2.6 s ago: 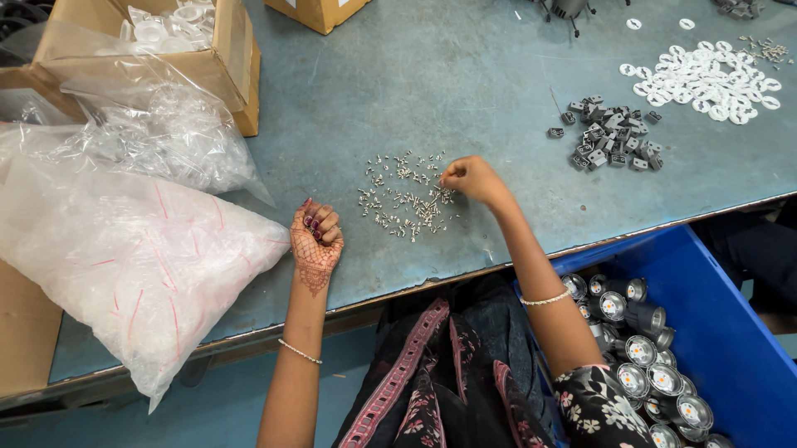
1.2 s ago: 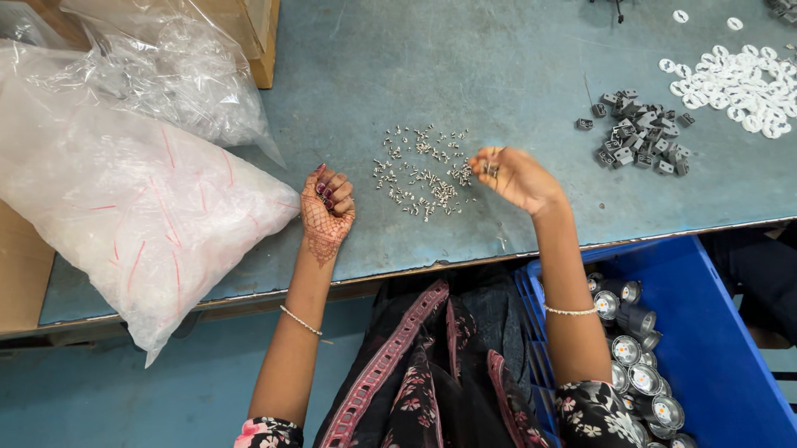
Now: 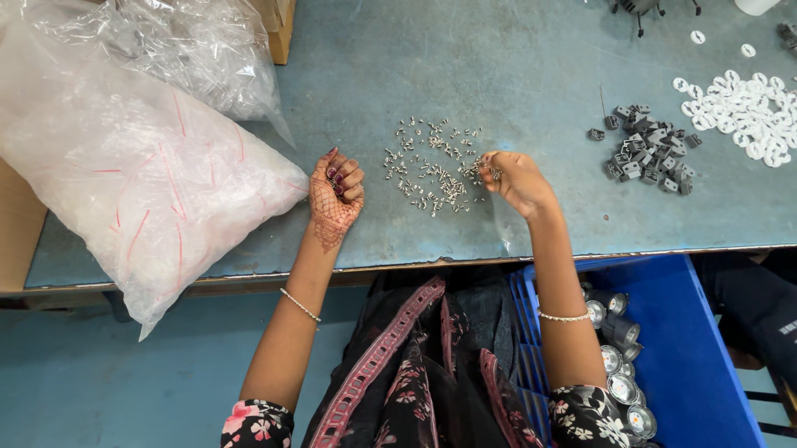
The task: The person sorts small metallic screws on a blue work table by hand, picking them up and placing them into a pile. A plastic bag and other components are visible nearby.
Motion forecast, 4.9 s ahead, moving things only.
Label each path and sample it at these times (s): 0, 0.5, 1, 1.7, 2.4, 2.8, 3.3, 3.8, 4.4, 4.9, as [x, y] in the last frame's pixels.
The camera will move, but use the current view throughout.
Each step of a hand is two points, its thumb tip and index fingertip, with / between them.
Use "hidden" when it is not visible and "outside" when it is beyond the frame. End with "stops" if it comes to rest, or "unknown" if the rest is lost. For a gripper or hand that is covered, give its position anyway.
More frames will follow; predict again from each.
right hand: [487, 160]/[482, 166] [464, 185]/[464, 182] [472, 169]/[466, 172] [449, 173]/[443, 169] [451, 185]/[452, 182] [448, 157]/[447, 163] [430, 171]/[428, 170] [457, 149]/[449, 154] [458, 190]/[462, 188] [469, 149]/[461, 154]

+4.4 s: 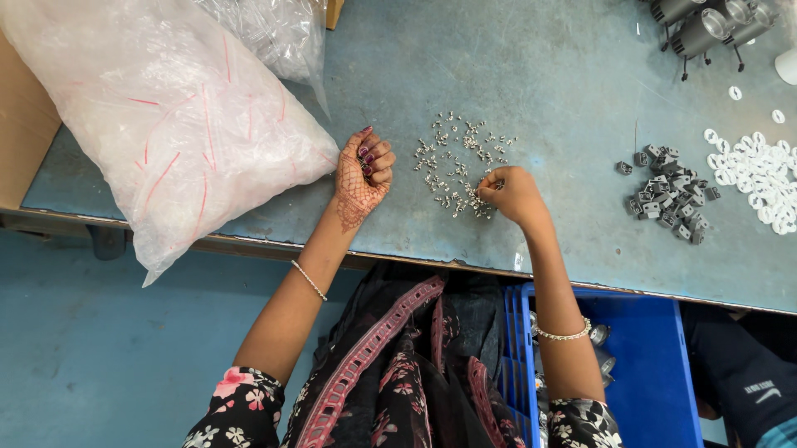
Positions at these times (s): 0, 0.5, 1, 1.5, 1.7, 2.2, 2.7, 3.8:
handful of small metal screws: [366, 162] [365, 163] [366, 161] [365, 163] [367, 163] [369, 163] [375, 157] [401, 153]
left hand: [369, 130]/[359, 155] [367, 130]/[359, 156] [368, 129]/[360, 154] [367, 129]/[359, 154] [368, 129]/[360, 155] [371, 129]/[362, 155] [376, 128]/[370, 147] [387, 123]/[399, 117]
right hand: [481, 192]/[484, 191] [502, 154]/[493, 158] [471, 139]/[470, 135] [491, 141]/[489, 140] [500, 172]/[488, 171] [480, 196]/[481, 194] [490, 142]/[488, 146] [398, 148]/[395, 148]

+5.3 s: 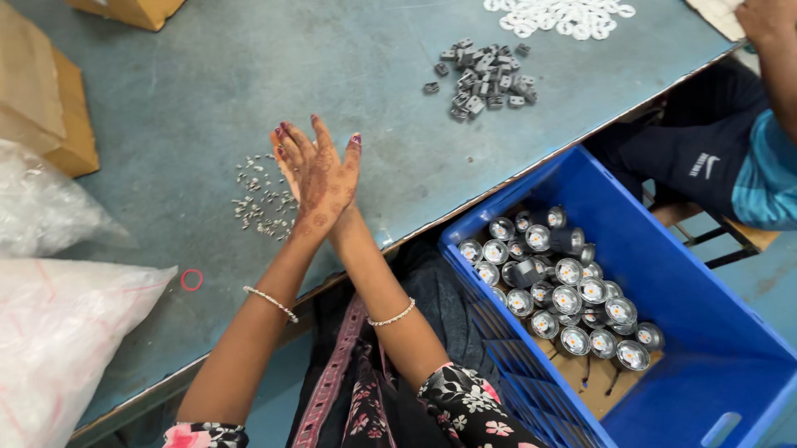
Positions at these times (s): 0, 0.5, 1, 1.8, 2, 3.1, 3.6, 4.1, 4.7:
handful of small metal screws: hidden [392, 138] [417, 140] [590, 46] [590, 18] hidden hidden hidden outside
left hand: [359, 141]/[311, 116] [423, 132]/[404, 108] [456, 148]/[485, 111] [470, 121]/[477, 122] [476, 124]/[479, 124] [470, 94]/[474, 95] [465, 97]/[469, 98] [464, 97]/[467, 97] [453, 128]/[458, 126]
right hand: [341, 138]/[294, 128] [412, 141]/[393, 123] [442, 139]/[424, 122] [596, 43]/[590, 27] [609, 24]/[602, 9] unknown

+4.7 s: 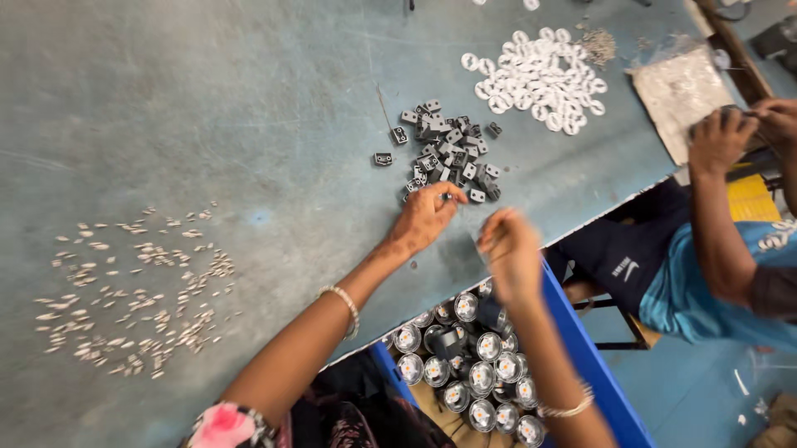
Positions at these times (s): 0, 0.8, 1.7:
left hand: [454, 206]/[463, 204] outside outside
right hand: [513, 209]/[497, 221] [474, 192]/[476, 205] [352, 271]/[380, 239]

